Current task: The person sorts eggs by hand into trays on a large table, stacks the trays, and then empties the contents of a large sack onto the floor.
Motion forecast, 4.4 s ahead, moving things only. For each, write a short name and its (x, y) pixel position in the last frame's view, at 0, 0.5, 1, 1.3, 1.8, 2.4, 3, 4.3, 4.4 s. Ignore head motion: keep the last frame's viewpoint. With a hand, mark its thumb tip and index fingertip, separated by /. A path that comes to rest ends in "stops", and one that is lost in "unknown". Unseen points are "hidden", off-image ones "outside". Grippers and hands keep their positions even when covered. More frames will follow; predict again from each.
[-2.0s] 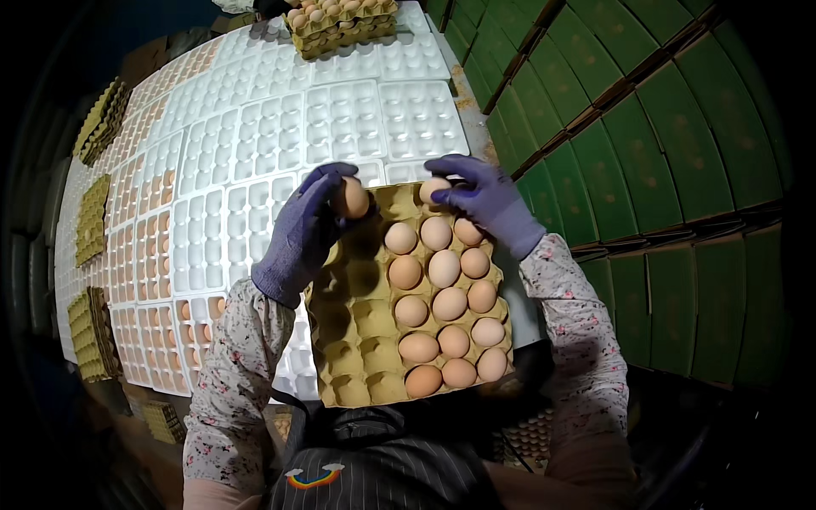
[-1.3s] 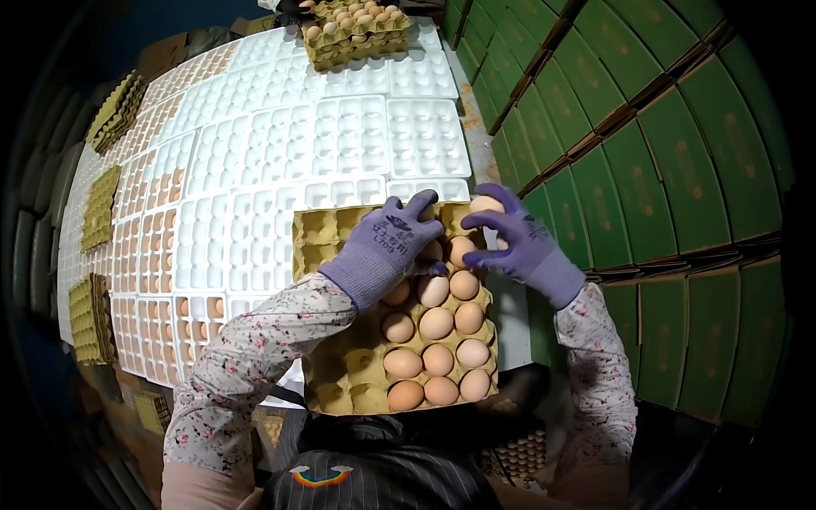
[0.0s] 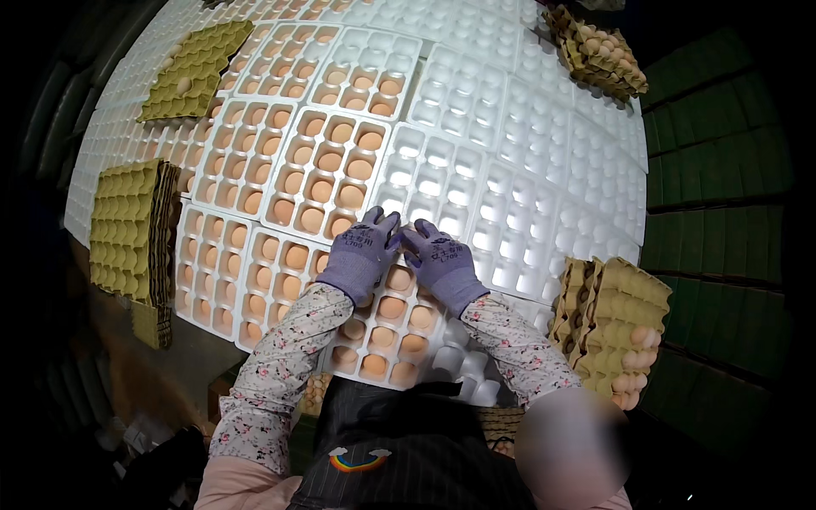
handful of brown eggs: hidden hidden (637, 335) (635, 335) (643, 347) (486, 281) hidden hidden hidden
handful of brown eggs: hidden hidden (644, 338) (671, 349) (676, 357) (619, 323) (429, 183) hidden hidden
left hand: (396, 237)/(394, 217) (404, 192)/(408, 168) (629, 341)/(645, 319) (644, 329)/(642, 324) (640, 361)/(650, 345) (501, 307)/(492, 268) (417, 164)/(412, 140) (628, 381)/(630, 365) (635, 378)/(634, 366)
right hand: (415, 253)/(406, 236) (454, 324)/(455, 291) (644, 340)/(654, 321) (679, 333)/(669, 330) (677, 361)/(674, 345) (603, 353)/(619, 318) (436, 169)/(438, 150) (670, 370)/(664, 358) (677, 370)/(670, 359)

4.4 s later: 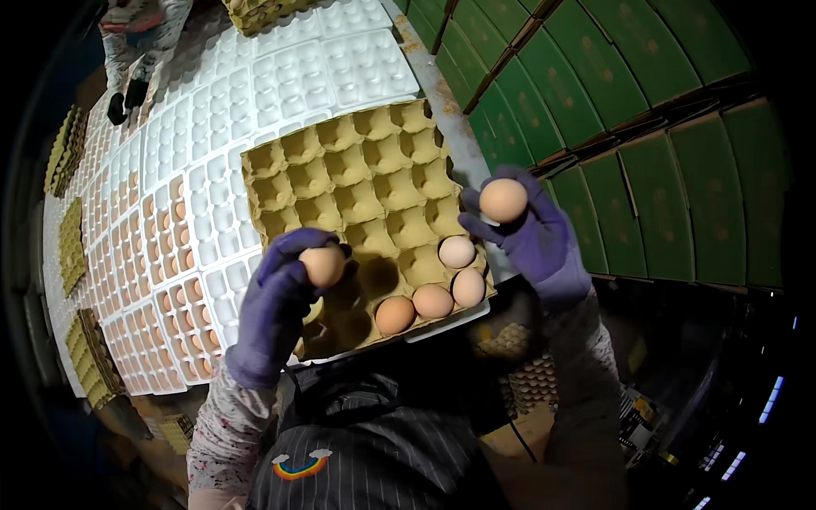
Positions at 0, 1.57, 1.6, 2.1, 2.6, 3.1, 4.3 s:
yellow cardboard egg tray: (363, 223) (363, 223) (363, 223) (363, 223) (307, 211) (300, 183) (81, 365)
handful of brown eggs: (321, 265) (158, 178) (158, 176) (158, 171) (158, 171) hidden hidden
handful of brown eggs: (502, 200) (167, 163) (169, 164) (186, 141) hidden hidden hidden
left hand: (322, 271)/(338, 249) (161, 183)/(154, 167) (160, 178)/(153, 162) (175, 142)/(168, 122) (190, 167)/(174, 143) (258, 289)/(213, 241) (187, 256)/(185, 233)
right hand: (499, 189)/(473, 182) (163, 172)/(173, 154) (164, 171)/(172, 153) (190, 123)/(188, 103) (245, 244)/(229, 210) (461, 202)/(460, 162) (222, 393)/(210, 368)

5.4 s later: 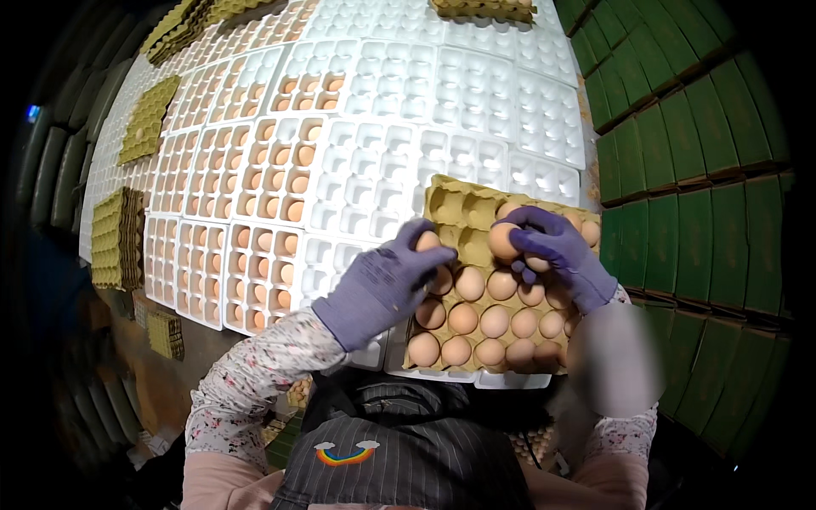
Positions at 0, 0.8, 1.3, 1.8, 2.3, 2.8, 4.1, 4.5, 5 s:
yellow cardboard egg tray: (500, 280) (500, 280) (500, 280) (500, 280) (500, 280) (511, 280) (194, 246) stops
handful of brown eggs: (428, 244) (451, 268) (289, 109) hidden hidden hidden hidden hidden hidden
handful of brown eggs: (510, 242) (508, 253) (395, 106) hidden hidden hidden hidden hidden hidden
handful of brown eggs: hidden hidden hidden hidden hidden hidden (178, 196) (198, 189) (177, 212)
handful of brown eggs: hidden hidden hidden hidden hidden hidden (233, 174) (221, 177) (243, 197)
left hand: (433, 277)/(443, 250) (457, 305)/(465, 268) (305, 126)/(303, 110) (382, 79)/(383, 57) (374, 86)/(371, 60) (433, 286)/(436, 261) (182, 205)/(180, 178) (195, 193)/(198, 178) (180, 229)/(179, 215)
right hand: (513, 238)/(505, 226) (517, 260)/(512, 248) (389, 112)/(406, 105) (412, 93)/(408, 74) (592, 186)/(598, 163) (601, 308)/(584, 302) (232, 179)/(232, 152) (211, 182)/(230, 165) (244, 214)/(246, 191)

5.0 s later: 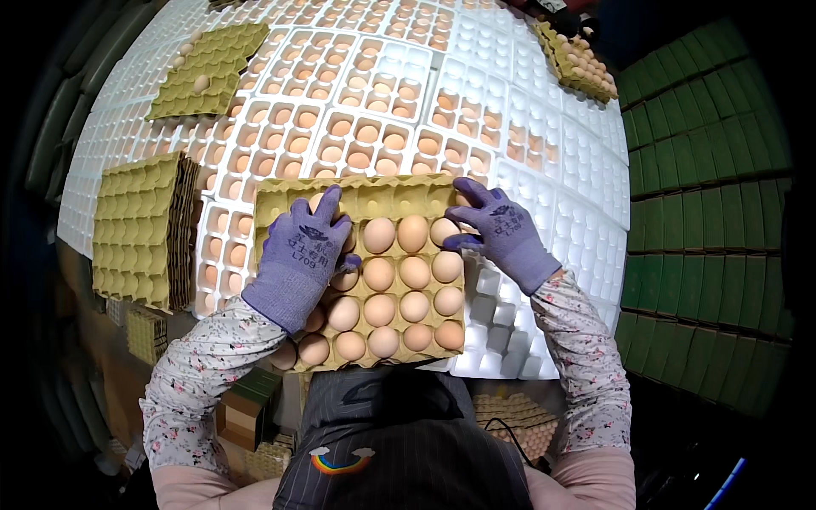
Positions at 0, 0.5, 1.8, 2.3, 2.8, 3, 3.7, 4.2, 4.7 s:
handful of brown eggs: (331, 219) (393, 181) hidden hidden hidden hidden hidden hidden hidden
handful of brown eggs: (450, 223) (538, 229) hidden hidden hidden hidden hidden hidden hidden
handful of brown eggs: hidden hidden (401, 243) (298, 245) (375, 258) (357, 234) (498, 222) hidden hidden
handful of brown eggs: hidden hidden hidden (451, 264) (417, 252) (425, 250) hidden hidden hidden
left hand: (339, 244)/(333, 224) (403, 186)/(397, 172) (450, 262)/(446, 225) (336, 240)/(328, 222) (377, 280)/(380, 253) (370, 274)/(374, 251) (498, 221)/(496, 205) (516, 239)/(506, 210) (331, 324)/(320, 292)
right hand: (453, 242)/(456, 217) (535, 238)/(539, 219) (463, 240)/(460, 207) (456, 269)/(458, 241) (417, 276)/(427, 254) (418, 282)/(424, 250) (519, 236)/(517, 221) (528, 201)/(530, 175) (448, 311)/(441, 285)

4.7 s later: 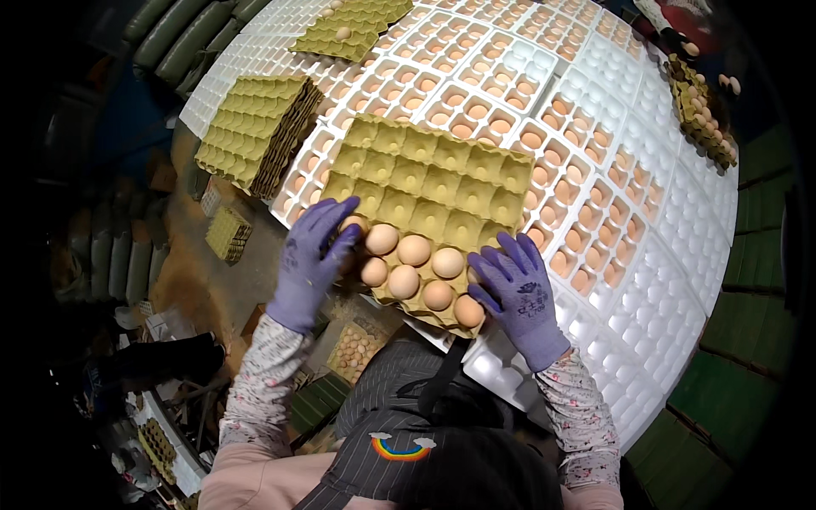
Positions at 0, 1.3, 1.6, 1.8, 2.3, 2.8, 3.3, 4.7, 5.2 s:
handful of brown eggs: (351, 229) (378, 229) (429, 240) (519, 266) (542, 297) hidden hidden hidden hidden
handful of brown eggs: (479, 272) (481, 280) (608, 316) (602, 292) hidden hidden hidden hidden hidden
handful of brown eggs: hidden hidden hidden hidden hidden (315, 250) (291, 249) hidden hidden
handful of brown eggs: hidden hidden hidden hidden hidden (472, 307) (454, 289) hidden hidden
left hand: (359, 244)/(362, 210) (355, 245)/(376, 217) (425, 279)/(439, 230) (518, 302)/(528, 276) (540, 311)/(547, 285) (369, 318)/(362, 284) (322, 262)/(324, 232) (504, 321)/(523, 311) (503, 362)/(526, 350)
right hand: (478, 289)/(479, 257) (456, 305)/(478, 272) (586, 323)/(608, 307) (590, 306)/(596, 288) (548, 339)/(558, 317) (466, 331)/(473, 296) (446, 297)/(464, 269) (514, 343)/(531, 328) (511, 370)/(524, 351)

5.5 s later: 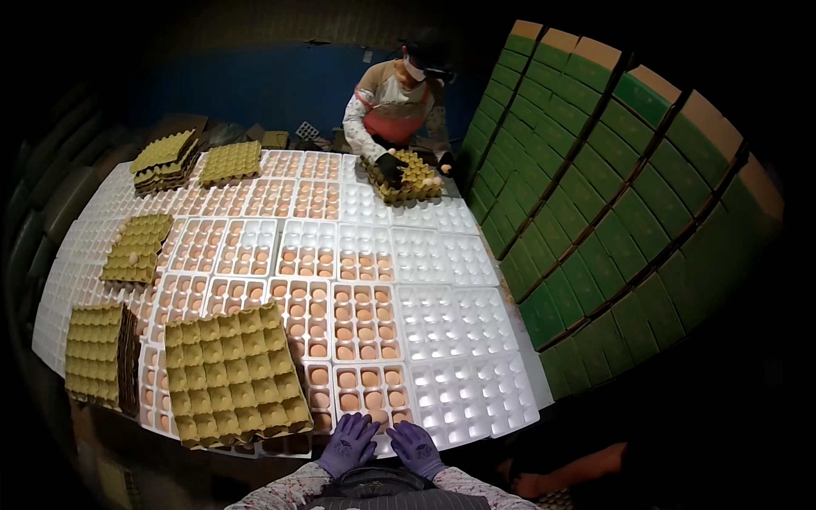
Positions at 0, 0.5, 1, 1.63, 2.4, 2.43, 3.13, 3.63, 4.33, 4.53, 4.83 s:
yellow cardboard egg tray: (235, 375) (235, 375) (235, 375) (235, 368) (92, 354) (91, 354) (92, 346) stops
handful of brown eggs: hidden hidden hidden hidden hidden hidden hidden (193, 332) (200, 348) (171, 342) (203, 371)
handful of brown eggs: hidden hidden hidden hidden hidden hidden hidden (209, 326) (201, 312) (217, 352) (232, 368)
left hand: (374, 446)/(377, 423) (365, 448)/(370, 421) (373, 443)/(374, 421) (212, 404)/(179, 399) (95, 384)/(76, 398) (97, 386)/(78, 401) (166, 353)/(159, 336) (178, 338)/(180, 325) (205, 354)/(196, 336) (172, 339)/(177, 338) (197, 381)/(197, 358)
right hand: (394, 442)/(390, 427) (392, 439)/(390, 416) (382, 423)/(386, 413) (308, 373)/(309, 375) (260, 431)/(252, 402) (259, 432)/(252, 405) (246, 427)/(245, 400) (209, 334)/(205, 318) (203, 316)/(202, 310) (217, 376)/(218, 358) (226, 382)/(231, 368)

